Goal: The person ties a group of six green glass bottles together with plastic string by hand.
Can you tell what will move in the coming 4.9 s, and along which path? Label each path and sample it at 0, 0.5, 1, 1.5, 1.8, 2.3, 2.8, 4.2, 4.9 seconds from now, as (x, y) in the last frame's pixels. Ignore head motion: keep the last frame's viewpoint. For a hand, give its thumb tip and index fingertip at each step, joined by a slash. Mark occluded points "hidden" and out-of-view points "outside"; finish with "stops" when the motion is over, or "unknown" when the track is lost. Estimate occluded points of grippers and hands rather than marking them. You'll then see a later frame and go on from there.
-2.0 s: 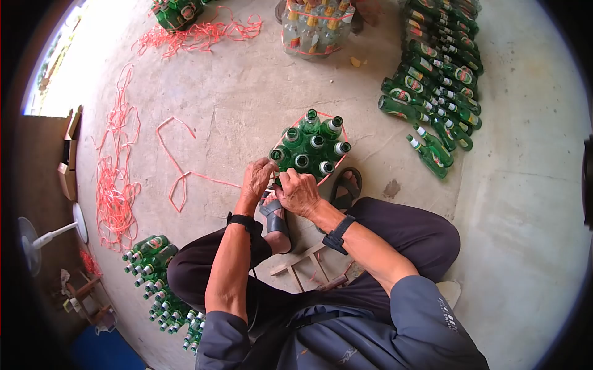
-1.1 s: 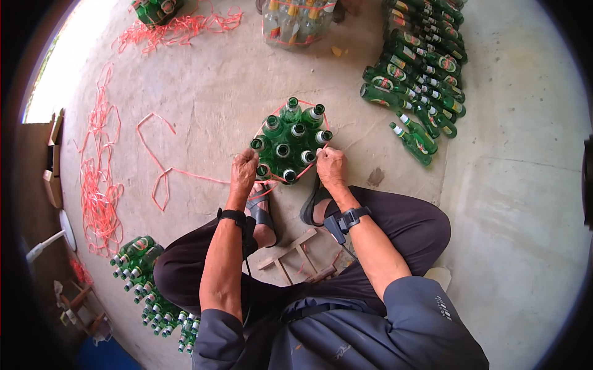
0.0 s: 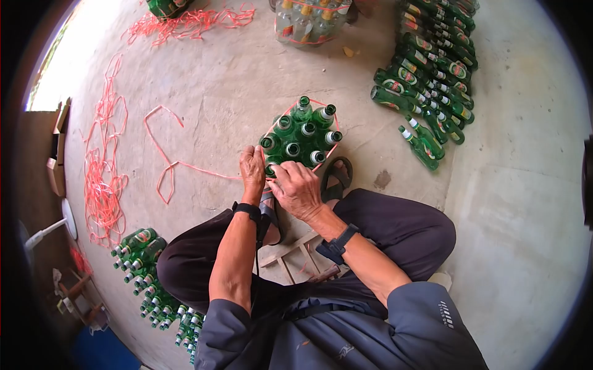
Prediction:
red plastic string: (265, 179) (259, 171) (257, 171) (257, 163) (263, 180) (265, 178) (272, 183) (278, 178) (280, 177)
left hand: (257, 146)/(257, 159) (247, 130)/(248, 138) (242, 126)/(241, 137) (238, 141)/(237, 154) (241, 163)/(243, 174) (256, 181)/(264, 183) (281, 192)/(282, 196) (303, 181)/(305, 182) (319, 182)/(326, 189)
right hand: (274, 179)/(280, 170) (266, 174)/(271, 162) (269, 175)/(274, 163) (265, 171)/(270, 161) (265, 170)/(269, 160) (271, 172)/(271, 161) (280, 168)/(271, 159) (291, 172)/(297, 172) (294, 168)/(300, 164)

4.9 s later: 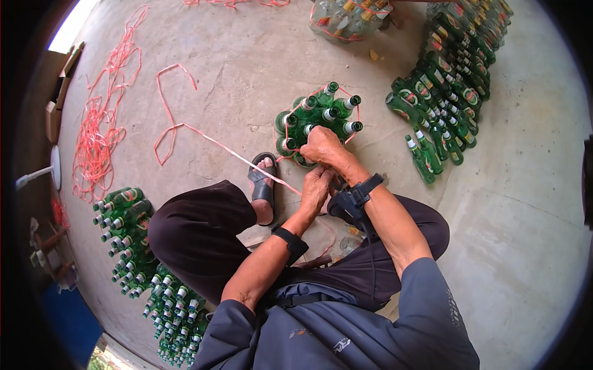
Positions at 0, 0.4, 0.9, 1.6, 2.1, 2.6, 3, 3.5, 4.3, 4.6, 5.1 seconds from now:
red plastic string: (293, 154) (296, 153) (297, 151) (299, 148) (299, 152) (301, 151) (289, 156) (294, 152) (302, 147) (305, 144) (307, 143)
left hand: (331, 168)/(335, 175) (332, 163)/(339, 172) (336, 164)/(343, 175) (328, 164)/(332, 171) (301, 159)/(310, 166) (305, 158)/(309, 168) (283, 160)/(286, 158) (294, 152)/(284, 138) (291, 152)/(288, 134) (294, 151)/(289, 135) (297, 148)/(289, 133)
right hand: (310, 149)/(315, 147) (311, 148)/(318, 149) (311, 148)/(314, 153) (307, 135)/(304, 132) (301, 136)/(302, 133) (309, 138)/(307, 137) (291, 157)/(288, 161) (305, 149)/(303, 153) (316, 138)/(316, 139) (318, 128)/(318, 129) (322, 121)/(323, 126)

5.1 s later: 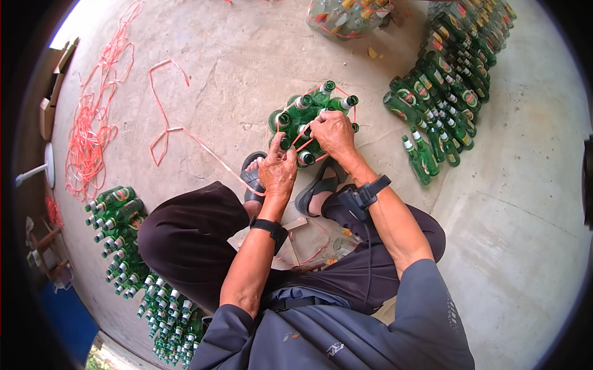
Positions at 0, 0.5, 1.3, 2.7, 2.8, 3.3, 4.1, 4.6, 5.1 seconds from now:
red plastic string: (301, 144) (302, 147) (295, 152) (292, 156) (292, 156) (290, 158) (294, 166) (292, 158) (297, 164)
left hand: (291, 150)/(282, 134) (290, 152)/(283, 134) (289, 155)/(280, 135) (285, 159)/(284, 139) (285, 158)/(285, 138) (290, 154)/(284, 137) (290, 157)/(277, 135) (292, 167)/(296, 168) (295, 169)/(299, 171)
right hand: (317, 122)/(319, 127) (319, 124)/(322, 128) (306, 133)/(309, 121) (288, 187)/(286, 194) (285, 190)/(286, 194) (276, 203)/(279, 203) (291, 205)/(292, 205) (280, 202)/(285, 202) (317, 169)/(321, 167)

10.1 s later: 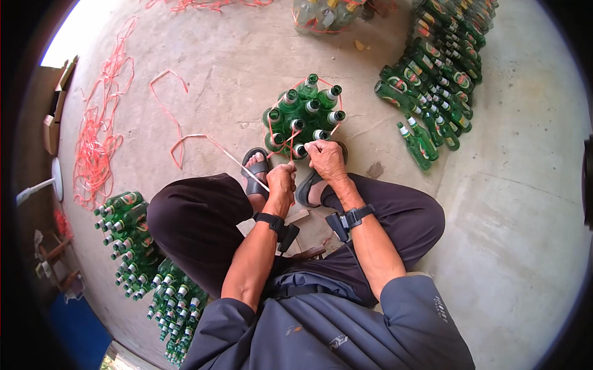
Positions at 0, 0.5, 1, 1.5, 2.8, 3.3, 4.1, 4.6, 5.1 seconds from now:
red plastic string: (292, 157) (301, 158) (313, 156) (313, 155) (287, 143) stops
left hand: (292, 162)/(293, 169) (302, 162)/(304, 168) (320, 163)/(321, 169) (321, 160)/(323, 168) (285, 156)/(284, 163) (291, 143)/(287, 149) (288, 147)/(288, 154) (292, 150)/(290, 154) (292, 148)/(293, 152)
right hand: (307, 145)/(308, 149) (309, 146)/(307, 148) (318, 144)/(315, 149) (313, 143)/(312, 147) (302, 134)/(295, 130) (302, 139)/(289, 141) (297, 138)/(297, 136) (300, 137)/(301, 137) (301, 138)/(304, 135)

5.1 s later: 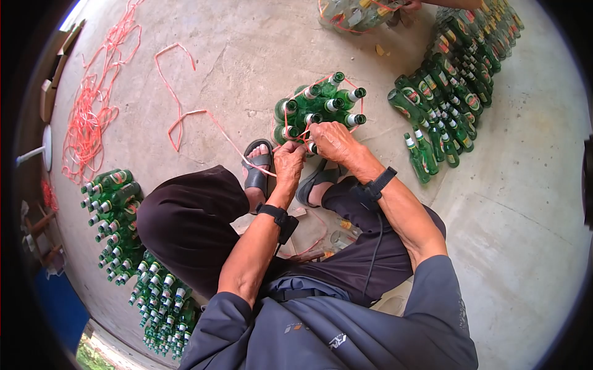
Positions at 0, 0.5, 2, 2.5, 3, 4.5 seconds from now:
red plastic string: (301, 139) (303, 138) (312, 135) stops
left hand: (304, 146)/(304, 151) (307, 144)/(307, 144) stops
right hand: (317, 138)/(320, 135) (316, 137)/(320, 135) (325, 130)/(324, 128) (321, 124)/(320, 124) (317, 137)/(327, 141) (325, 109)/(328, 116)

